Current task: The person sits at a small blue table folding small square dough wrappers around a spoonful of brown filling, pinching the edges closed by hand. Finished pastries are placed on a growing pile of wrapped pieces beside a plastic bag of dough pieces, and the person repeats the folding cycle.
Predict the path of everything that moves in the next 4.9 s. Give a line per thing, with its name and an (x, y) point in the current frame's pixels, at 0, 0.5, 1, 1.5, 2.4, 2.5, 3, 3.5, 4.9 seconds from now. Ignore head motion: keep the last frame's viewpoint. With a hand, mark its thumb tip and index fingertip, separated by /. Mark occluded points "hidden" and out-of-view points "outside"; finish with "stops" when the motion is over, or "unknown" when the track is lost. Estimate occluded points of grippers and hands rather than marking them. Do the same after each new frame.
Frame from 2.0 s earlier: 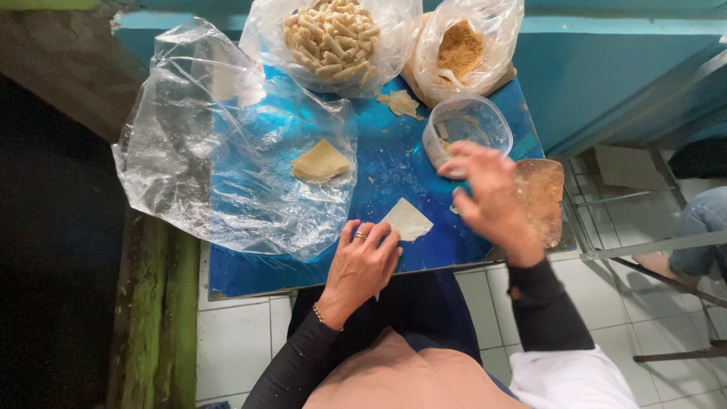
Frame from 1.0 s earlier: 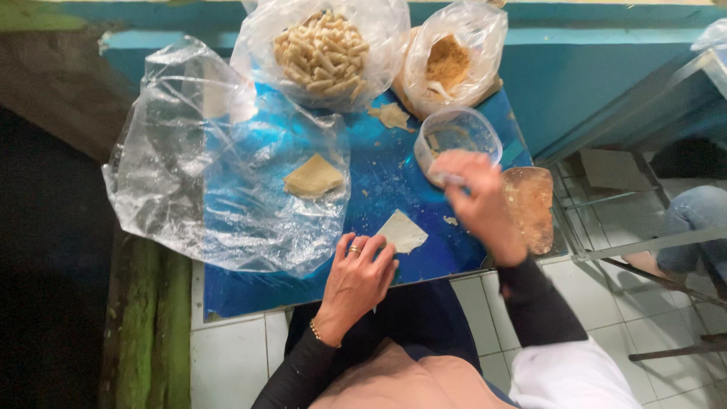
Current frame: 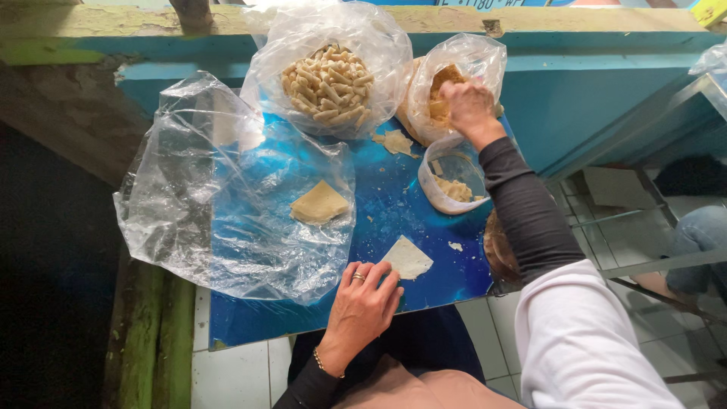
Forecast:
small pale plastic spoon: (458, 106) (464, 101) (423, 246) (421, 252) hidden hidden hidden (445, 120) (445, 120)
left hand: (399, 291)/(395, 276) (397, 288)/(394, 270) (390, 275)/(396, 255) (399, 276)/(406, 261) (383, 265)/(375, 260) (386, 264)/(378, 263) (392, 264)/(387, 254) (396, 280)/(398, 270) (395, 253)/(390, 253)
right hand: (452, 92)/(444, 94) (478, 96)/(470, 93) (440, 240)/(435, 233) (438, 250)/(429, 241) (451, 138)/(456, 140) (438, 228)/(439, 231) (421, 267)/(426, 257) (413, 281)/(414, 263) (408, 255)/(411, 250)

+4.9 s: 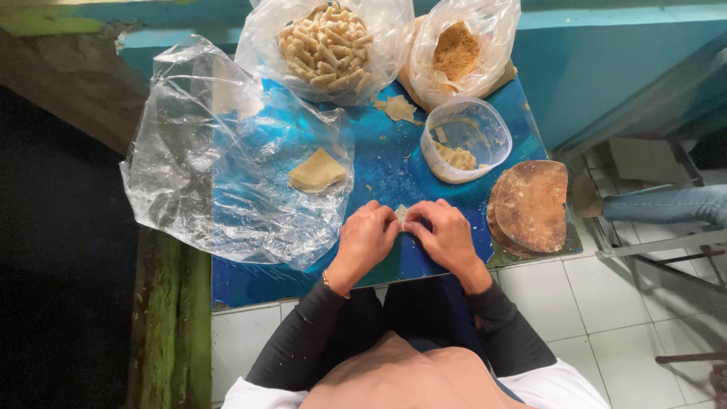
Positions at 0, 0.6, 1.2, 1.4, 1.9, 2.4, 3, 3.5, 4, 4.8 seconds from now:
square dough wrapper: hidden hidden hidden hidden hidden (315, 173) (318, 149) (398, 224) (410, 230) (409, 231)
left hand: (395, 223)/(390, 223) (395, 223)/(395, 224) (395, 218)/(394, 204) (392, 214)/(392, 206) (400, 211)/(399, 212) (405, 216)/(401, 212) (333, 193)/(328, 182) (361, 224)/(365, 209) (395, 257)/(393, 245) (394, 255)/(392, 244)
right hand: (409, 225)/(411, 220) (406, 227)/(407, 216) (411, 225)/(403, 206) (404, 219)/(402, 195) (385, 85)/(377, 70) (331, 175)/(327, 169) (322, 141)/(326, 138) (423, 228)/(411, 219) (466, 179)/(467, 158) (451, 188)/(455, 169)

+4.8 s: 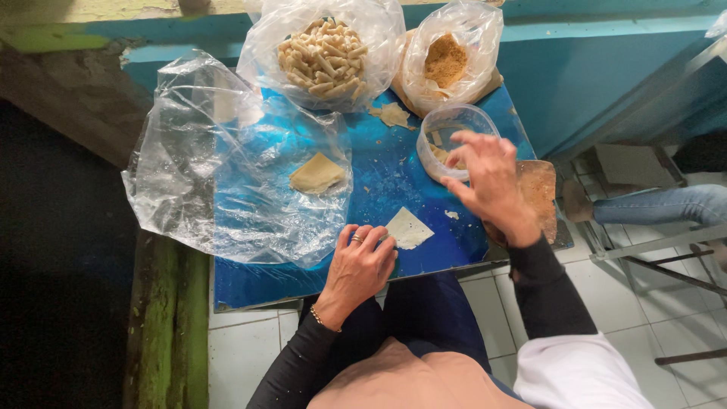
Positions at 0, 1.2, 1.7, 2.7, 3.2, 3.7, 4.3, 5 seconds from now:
small pale plastic spoon: hidden hidden hidden (457, 78) (424, 210) (421, 223) (441, 183) hidden
left hand: (393, 254)/(390, 243) (393, 254)/(391, 242) (391, 255)/(390, 244) (391, 255)/(391, 241) (391, 238)/(396, 220) (398, 248)/(406, 230) (395, 250)/(400, 230) (379, 238)/(376, 227)
right hand: (445, 188)/(449, 170) (434, 226)/(410, 215) (435, 90)/(447, 85) (473, 71)/(472, 69) (444, 205)/(439, 202) (437, 225)/(432, 217) (463, 181)/(458, 177) (463, 126)/(464, 118)

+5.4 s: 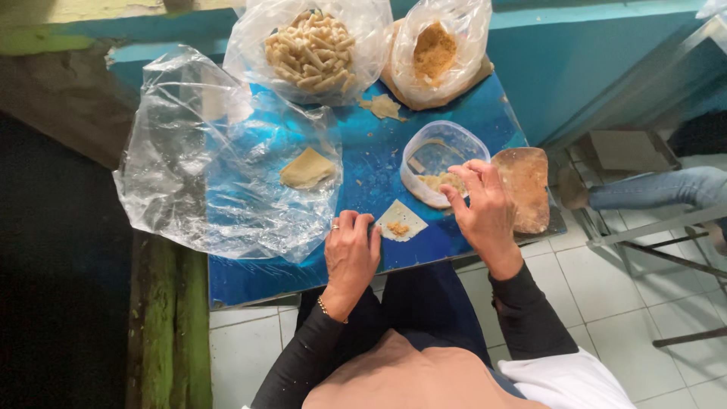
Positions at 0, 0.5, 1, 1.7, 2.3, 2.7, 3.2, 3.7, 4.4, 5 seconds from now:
clear plastic tub of paste: (444, 164) (460, 134) (461, 126) stops
square dough wrapper: (400, 223) (400, 223) (402, 222) (398, 221) (396, 213) (398, 213) (398, 211) (397, 208) (392, 199) hidden
left hand: (378, 230)/(373, 221) (381, 227)/(374, 226) (389, 230)/(386, 224) (395, 239)/(393, 230) (392, 225)/(391, 224) (389, 215)/(388, 214) (391, 213)/(388, 215) (390, 211)/(390, 209) (389, 196)/(386, 196) (398, 201)/(390, 199)
right hand: (447, 194)/(457, 174) (452, 168)/(458, 158) (420, 225)/(425, 218) (406, 242)/(409, 223) (400, 222)/(404, 218) (400, 228)/(401, 220) (400, 224)/(406, 218) (402, 214)/(405, 208) (398, 203)/(394, 193) (326, 19)/(322, 17)

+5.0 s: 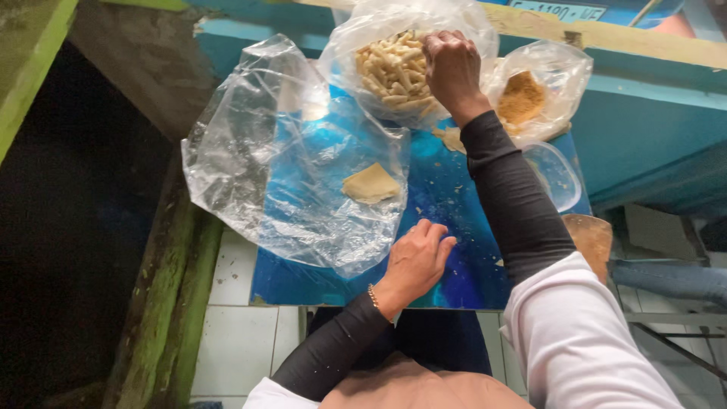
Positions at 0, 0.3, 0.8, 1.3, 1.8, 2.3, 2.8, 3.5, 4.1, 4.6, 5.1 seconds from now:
small pale plastic spoon: hidden hidden hidden hidden hidden hidden hidden hidden hidden (534, 113) (487, 214)
square dough wrapper: hidden (365, 185) (379, 153) (447, 252) (452, 256) stops
left hand: (453, 241)/(444, 236) (456, 245)/(445, 243) (454, 248)/(452, 241) (432, 260)/(438, 248) (437, 276)/(438, 272) (438, 277)/(439, 272) (437, 277)/(438, 272) (438, 276)/(443, 265) (437, 274)/(436, 267) (433, 269)/(433, 263) (427, 256)/(436, 245)
right hand: (425, 43)/(421, 40) (376, 195)/(374, 184) (389, 152)/(386, 150) (458, 275)/(445, 263) (508, 213)/(511, 207) (511, 216)/(525, 200) (477, 256)/(455, 237) (520, 210)/(505, 195) (516, 110)/(512, 108) (552, 106)/(548, 106) (510, 211)/(502, 210)

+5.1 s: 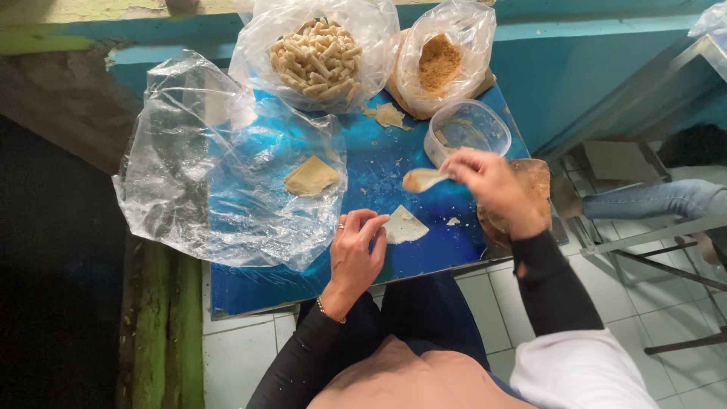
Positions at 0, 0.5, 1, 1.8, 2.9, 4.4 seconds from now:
small pale plastic spoon: (429, 177) (422, 216) (433, 194) (440, 83) stops
left hand: (382, 230)/(387, 217) (392, 244)/(401, 226) (385, 241)/(390, 225) (381, 239)/(384, 224) (380, 238)/(383, 232) (377, 238)/(380, 229)
right hand: (452, 170)/(445, 171) (439, 211)/(434, 207) (458, 187)/(453, 182) (407, 202)/(410, 186) (435, 98)/(452, 87) (523, 138)/(511, 117)

